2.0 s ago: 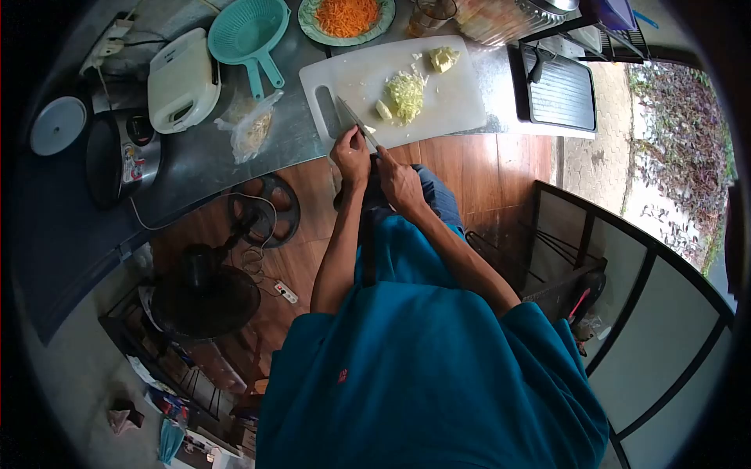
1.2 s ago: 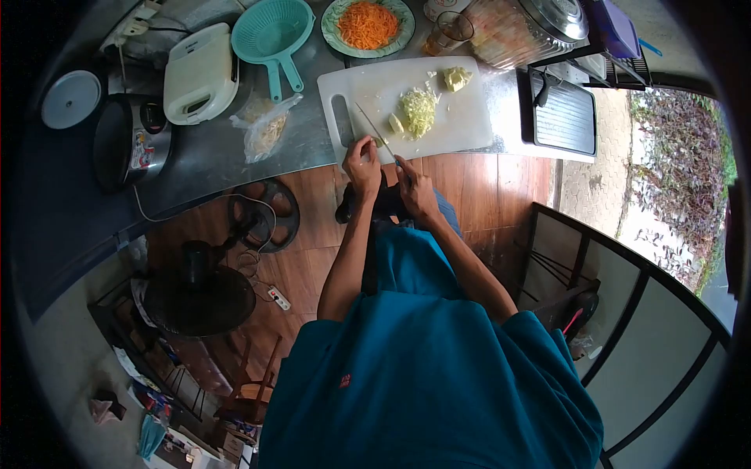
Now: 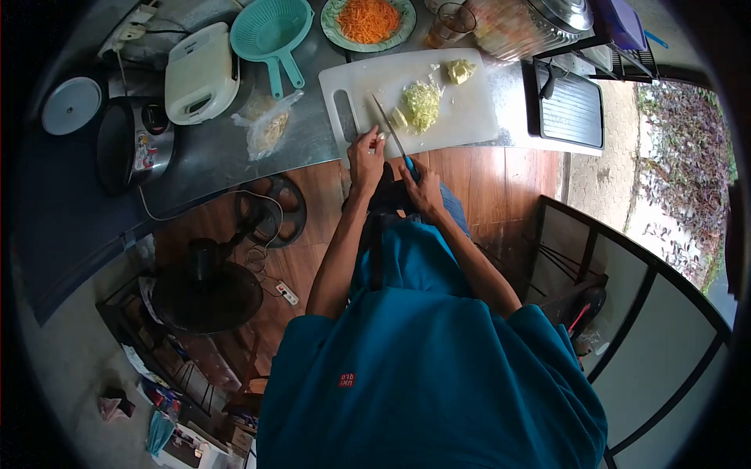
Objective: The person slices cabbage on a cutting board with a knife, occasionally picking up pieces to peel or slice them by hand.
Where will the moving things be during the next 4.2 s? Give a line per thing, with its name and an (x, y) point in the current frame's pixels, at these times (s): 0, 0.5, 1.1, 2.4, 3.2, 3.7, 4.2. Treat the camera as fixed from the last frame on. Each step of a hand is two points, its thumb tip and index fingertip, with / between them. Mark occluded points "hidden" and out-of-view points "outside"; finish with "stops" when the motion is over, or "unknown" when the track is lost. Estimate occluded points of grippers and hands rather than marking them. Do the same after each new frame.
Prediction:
blue-handled kitchen knife: (395, 137) (412, 110) (412, 89) (411, 74) (393, 80) (386, 80) (397, 75)
small pale cabbage piece: (380, 136) (384, 133) (379, 135) (373, 118) stops
left hand: (383, 141)/(380, 132) (384, 139)/(382, 127) (366, 134)/(376, 123) (370, 124)/(368, 110) (374, 123)/(372, 114) (370, 122)/(364, 113) (381, 110)/(380, 111)
right hand: (401, 167)/(408, 163) (395, 150)/(407, 138) (387, 141)/(404, 111) (381, 110)/(391, 96) (379, 116)/(394, 105) (380, 117)/(389, 105) (386, 116)/(397, 98)

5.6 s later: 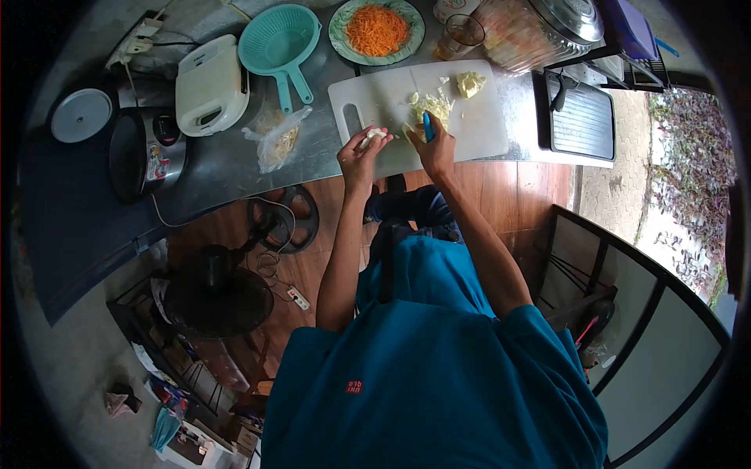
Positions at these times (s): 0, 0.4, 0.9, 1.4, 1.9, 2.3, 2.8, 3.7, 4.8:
blue-handled kitchen knife: (425, 111) (404, 103) (488, 116) (533, 146) (400, 138) (410, 151) (404, 149) (403, 144) (397, 143)
small pale cabbage piece: (374, 136) (368, 152) (402, 135) (443, 128) (477, 124) stops
small green cabbage wedge: (410, 130) (407, 133) (471, 137) (507, 165) (387, 155) (380, 140) (385, 134) (386, 135) (392, 135)
left hand: (377, 135)/(377, 127) (367, 144)/(369, 141) (394, 133)/(397, 120) (470, 148)/(490, 126) (384, 154)/(388, 149) (385, 141)/(379, 130) (385, 138)/(382, 132) (387, 139)/(385, 130) (392, 135)/(390, 131)
right hand: (412, 129)/(426, 111) (408, 138)/(415, 112) (467, 141)/(486, 131) (503, 164)/(515, 165) (399, 175)/(409, 152) (418, 179)/(422, 167) (413, 183)/(416, 166) (411, 178)/(414, 163) (403, 182)/(409, 165)

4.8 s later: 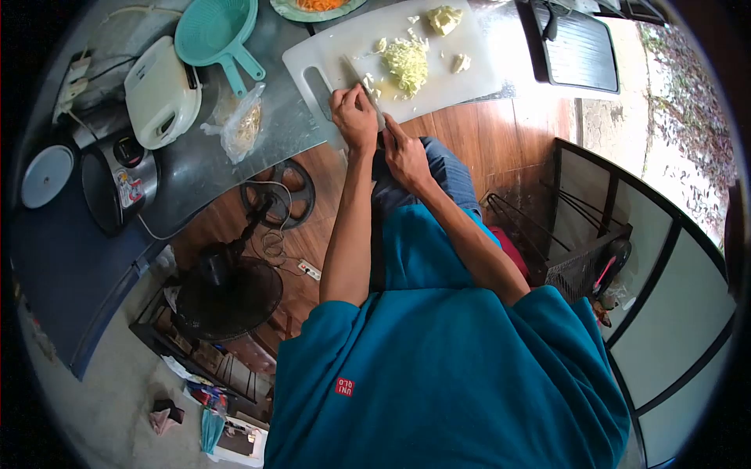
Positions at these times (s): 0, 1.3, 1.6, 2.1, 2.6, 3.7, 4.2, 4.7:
right hand: (386, 140)/(389, 120) (391, 139)/(391, 123) (389, 131)/(389, 113) (387, 135)/(386, 116) (385, 136)/(386, 115) (393, 131)/(393, 113) (387, 125)/(387, 109) (394, 128)/(393, 111)

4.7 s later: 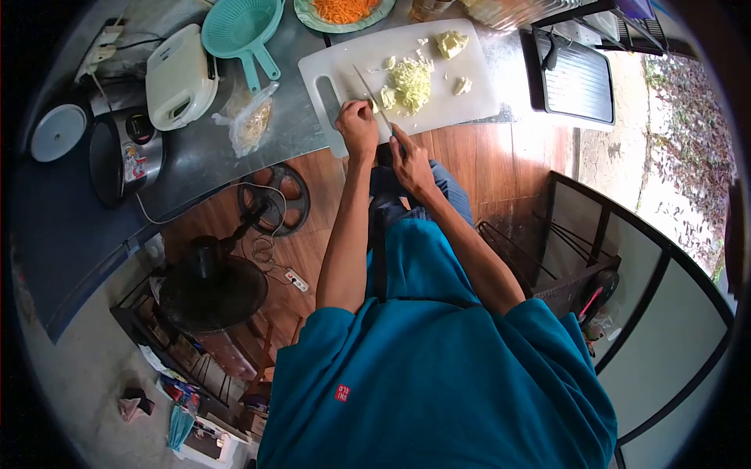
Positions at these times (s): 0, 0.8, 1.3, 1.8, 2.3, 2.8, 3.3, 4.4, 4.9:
left hand: (368, 106)/(367, 102) (374, 110)/(372, 106) (377, 108)/(375, 104) (382, 103)/(381, 100) stops

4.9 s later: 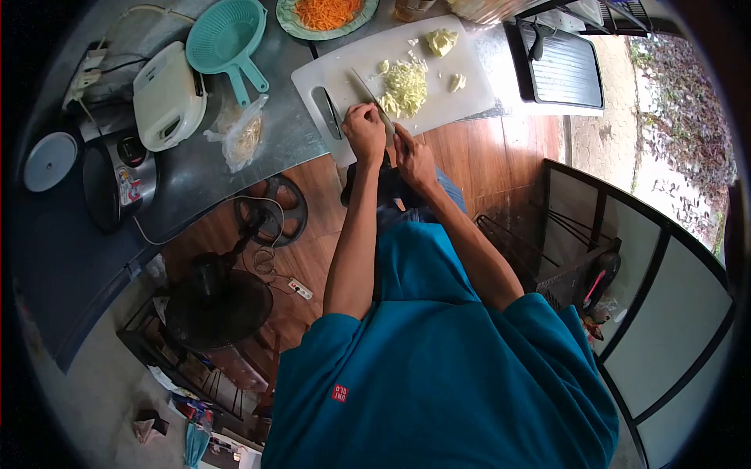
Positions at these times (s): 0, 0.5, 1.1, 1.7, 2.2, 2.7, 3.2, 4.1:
blue-handled kitchen knife: (380, 110) (380, 109) (380, 109) (388, 106) (395, 103) (384, 107) (385, 108) (401, 101)
left hand: (372, 107)/(371, 104) (371, 112)/(370, 109) (373, 110)/(372, 108) (377, 108)/(374, 107) (380, 111)/(379, 106) (380, 109)/(379, 107) (376, 109)/(377, 107) (413, 116)/(366, 66)
right hand: (396, 139)/(395, 126) (396, 140)/(395, 131) (396, 138)/(394, 126) (401, 136)/(403, 128) (407, 134)/(408, 125) (399, 138)/(399, 129) (400, 139)/(400, 129) (417, 139)/(419, 121)

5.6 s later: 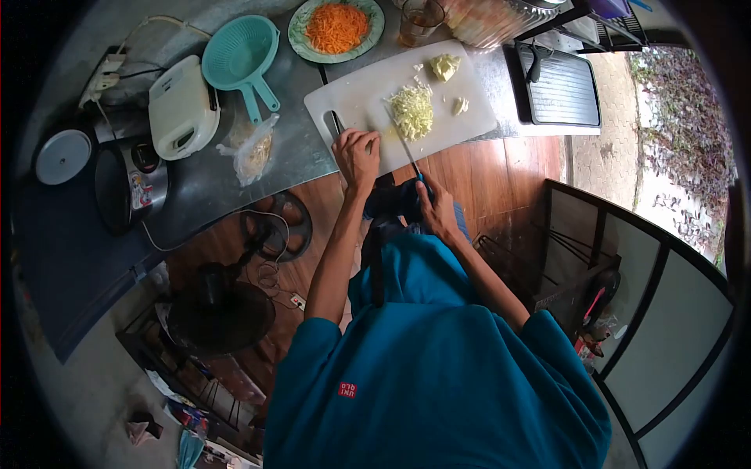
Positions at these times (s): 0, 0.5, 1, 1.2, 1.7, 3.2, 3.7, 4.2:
blue-handled kitchen knife: (405, 147) (394, 143) (394, 139) (391, 139) (392, 138) (389, 138) (398, 130) (411, 134)
left hand: (378, 138)/(375, 135) (385, 138)/(385, 134) (384, 136)/(382, 134) (384, 136)/(383, 133) (382, 136)/(381, 132) (381, 137)/(380, 133) (386, 133)/(386, 132) (406, 130)/(370, 90)
right hand: (419, 183)/(420, 174) (408, 177)/(408, 167) (410, 170)/(410, 159) (404, 170)/(405, 160) (405, 168)/(406, 157) (398, 167)/(399, 155) (408, 158)/(410, 147) (425, 169)/(428, 154)

